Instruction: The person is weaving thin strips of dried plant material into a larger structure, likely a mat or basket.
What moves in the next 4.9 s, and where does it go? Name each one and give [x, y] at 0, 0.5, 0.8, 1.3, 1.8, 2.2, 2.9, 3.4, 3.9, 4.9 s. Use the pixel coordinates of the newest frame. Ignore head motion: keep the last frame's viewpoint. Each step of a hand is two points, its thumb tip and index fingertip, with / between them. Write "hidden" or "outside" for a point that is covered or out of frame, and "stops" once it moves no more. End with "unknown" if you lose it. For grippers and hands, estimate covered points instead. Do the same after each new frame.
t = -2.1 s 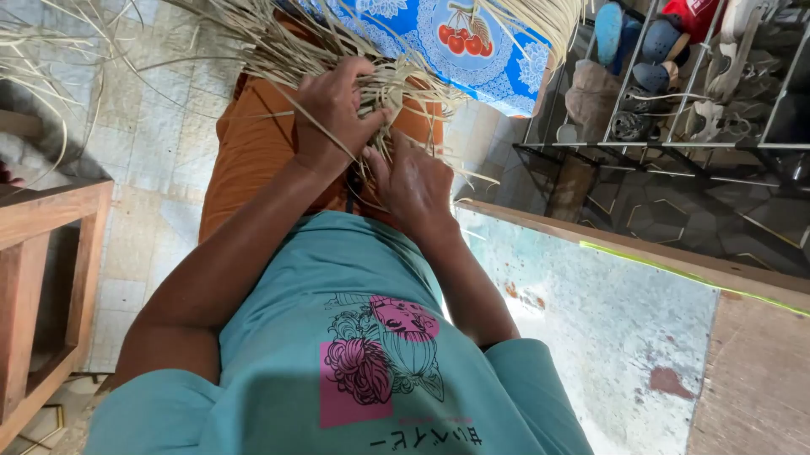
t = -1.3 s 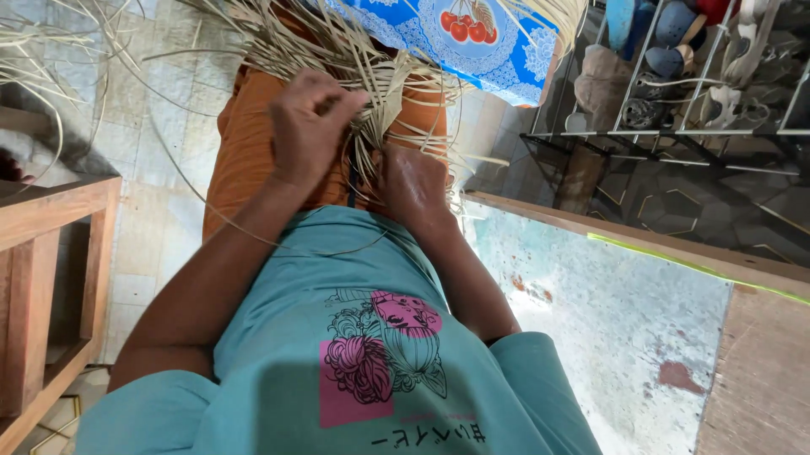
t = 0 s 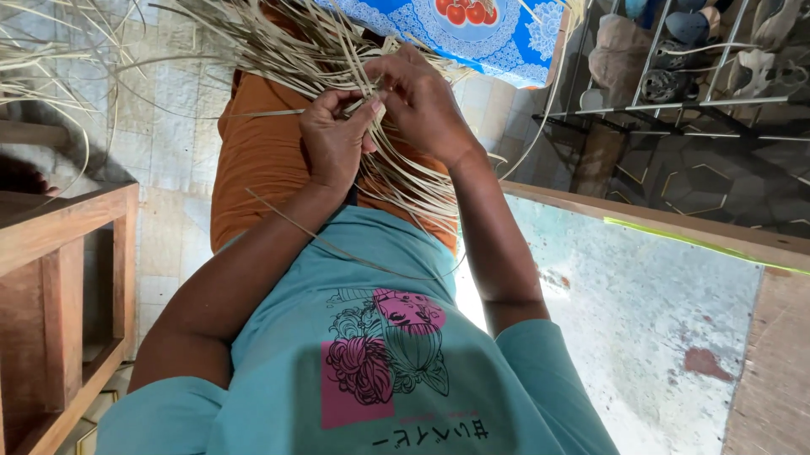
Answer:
woven piece of dried plant strips: [373, 94] [377, 95] [388, 76] [389, 92] [380, 87] [373, 104] [376, 103] [376, 103] [367, 106] [374, 107]
left hand: [376, 103]/[367, 102] [382, 106]/[367, 102] [374, 114]/[379, 116] [387, 111]/[378, 126] [321, 100]/[321, 110] [341, 100]/[335, 101] [358, 121]/[355, 117] [357, 126]/[359, 123] [358, 126]/[360, 124] [361, 128]/[363, 128]
right hand: [389, 95]/[371, 77] [382, 98]/[384, 98] [323, 106]/[329, 111] [275, 170]/[282, 176] [375, 115]/[392, 153] [369, 141]/[370, 145] [377, 134]/[371, 143] [377, 132]/[376, 149] [375, 106]/[371, 100] [365, 160]/[368, 161]

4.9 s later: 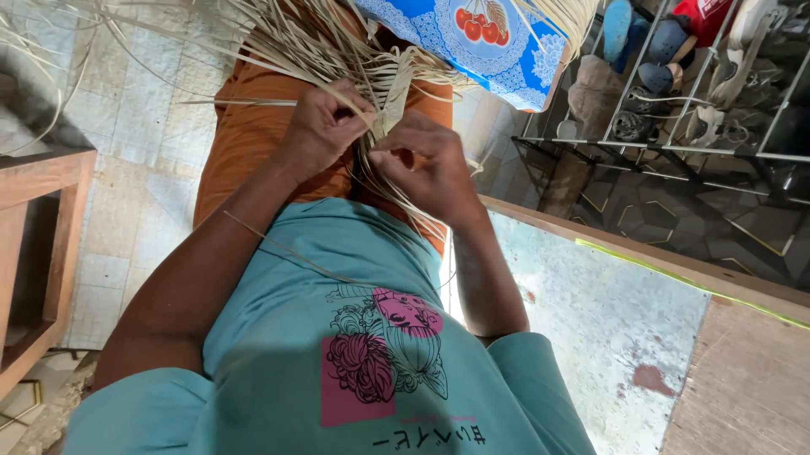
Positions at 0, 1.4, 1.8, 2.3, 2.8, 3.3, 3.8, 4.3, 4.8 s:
right hand: [377, 151]/[380, 152] [393, 146]/[391, 133] [397, 140]/[401, 136] [419, 140]/[409, 142] [397, 126]/[396, 124] [383, 91]/[387, 92] [389, 143]/[396, 147] [402, 148]/[409, 144] [392, 115]/[401, 117]

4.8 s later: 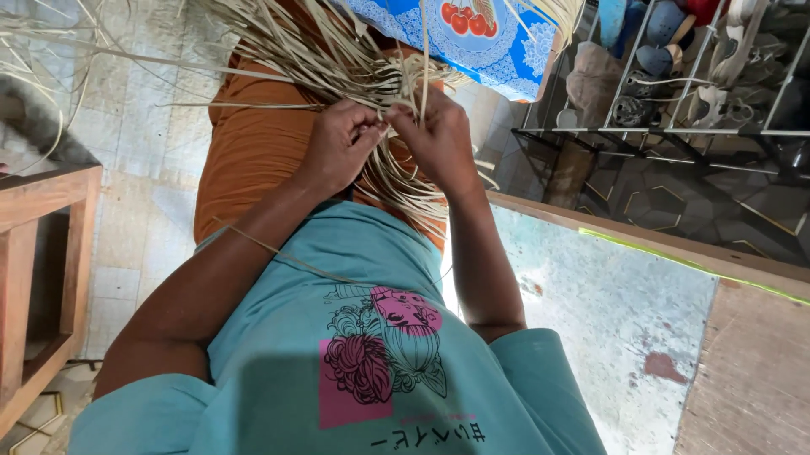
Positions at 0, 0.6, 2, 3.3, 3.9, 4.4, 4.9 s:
left hand: [380, 128]/[378, 130] [382, 123]/[377, 127] [381, 110]/[374, 121] [387, 74]/[387, 71] [335, 72]/[339, 82] [381, 94]/[372, 100] [382, 98]/[374, 106]
right hand: [388, 117]/[397, 119] [397, 109]/[400, 104] [388, 84]/[389, 85] [388, 185]/[401, 169] [379, 166]/[390, 166] [403, 184]/[409, 173] [465, 214]/[459, 191]

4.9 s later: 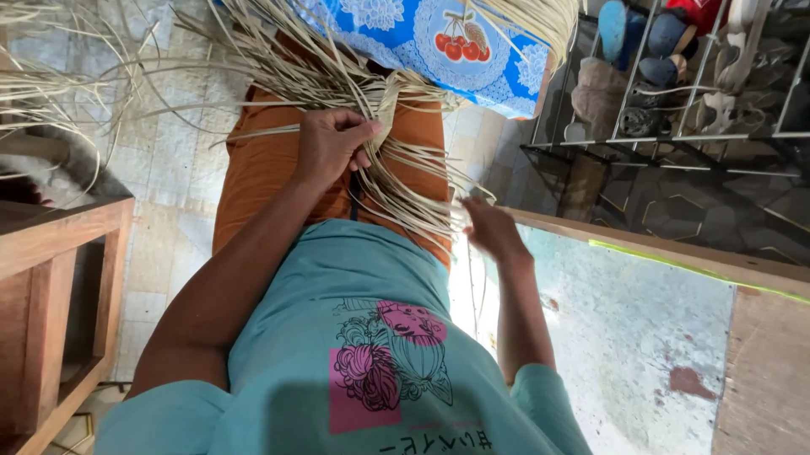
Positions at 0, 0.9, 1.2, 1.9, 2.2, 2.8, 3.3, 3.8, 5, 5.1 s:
left hand: [376, 124]/[370, 131] [374, 125]/[365, 122] [376, 125]/[378, 135] [379, 130]/[369, 143] [342, 121]/[343, 119] [359, 130]/[353, 133] [353, 137]/[350, 133] [351, 136]/[351, 133] [359, 150]/[360, 147] [362, 151]/[360, 149]
right hand: [466, 229]/[459, 206] [383, 130]/[371, 112] [358, 116]/[358, 124] [300, 193]/[289, 186] [371, 132]/[389, 171] [365, 151]/[370, 164] [370, 145]/[365, 154] [370, 144]/[368, 152] [367, 164]/[375, 170] [366, 164]/[373, 169]

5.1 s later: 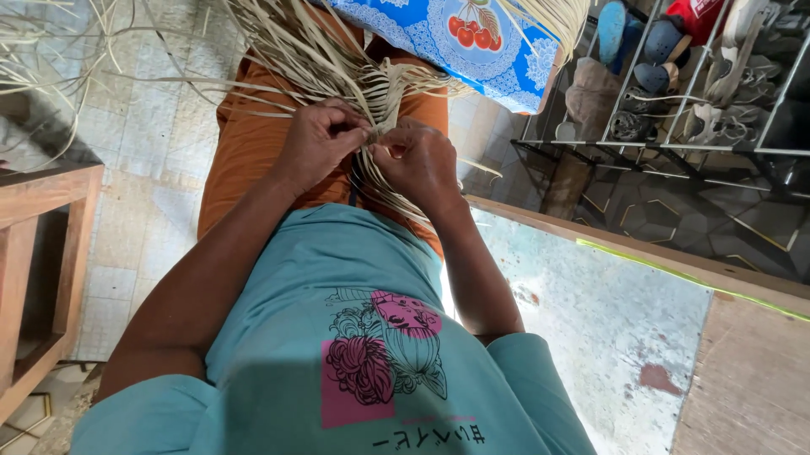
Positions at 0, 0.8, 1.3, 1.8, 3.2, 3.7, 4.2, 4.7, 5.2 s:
right hand: [374, 148]/[379, 153] [379, 146]/[383, 145] [380, 136]/[379, 143] [370, 98]/[372, 101] [383, 146]/[388, 149] [391, 114]/[400, 110] [389, 127]/[393, 116] [386, 120]/[392, 118] [382, 147]/[390, 150]

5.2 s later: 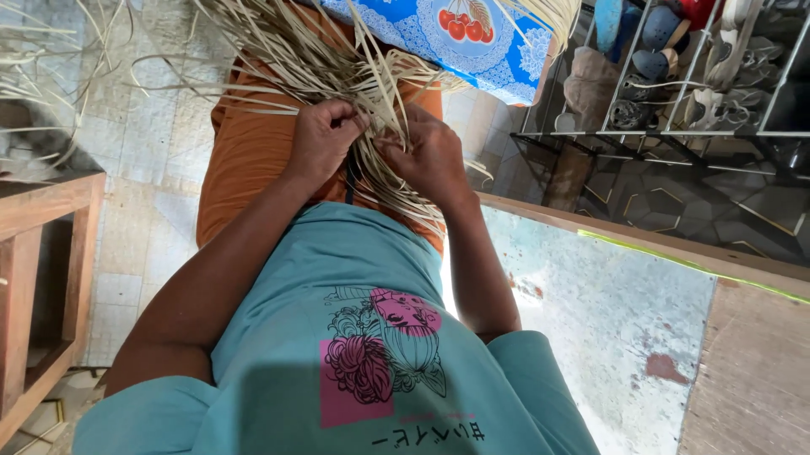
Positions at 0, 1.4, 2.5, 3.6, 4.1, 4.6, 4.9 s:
woven piece of dried plant strips: [377, 111] [379, 101] [376, 86] [376, 91] [378, 89] [398, 101] [395, 99]
left hand: [368, 118]/[367, 126] [296, 10]/[301, 30] [372, 91]/[366, 99] [377, 100]/[371, 91] [382, 94]/[373, 97] [357, 125]/[373, 98] [385, 110]/[388, 112]
right hand: [377, 144]/[386, 147] [382, 173]/[392, 185] [439, 173]/[442, 201] [387, 95]/[384, 98] [376, 91]/[388, 105] [272, 137]/[273, 126] [271, 167]/[272, 163]

